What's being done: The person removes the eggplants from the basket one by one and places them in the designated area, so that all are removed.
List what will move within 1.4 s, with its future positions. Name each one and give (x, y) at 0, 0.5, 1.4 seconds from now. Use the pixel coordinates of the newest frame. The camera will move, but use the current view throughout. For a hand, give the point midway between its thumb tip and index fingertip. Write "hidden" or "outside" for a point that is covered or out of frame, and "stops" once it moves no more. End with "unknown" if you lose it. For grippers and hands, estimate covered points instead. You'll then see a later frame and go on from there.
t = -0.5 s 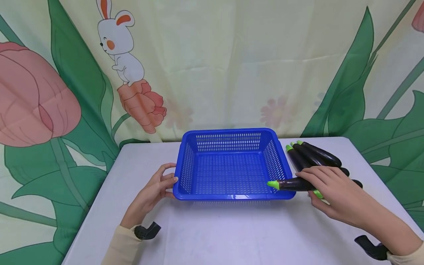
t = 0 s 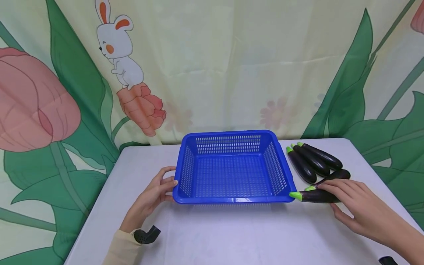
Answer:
dark purple eggplant with green stem: (318, 197) (328, 202) (341, 211)
right hand: (329, 198) (340, 206) (353, 214)

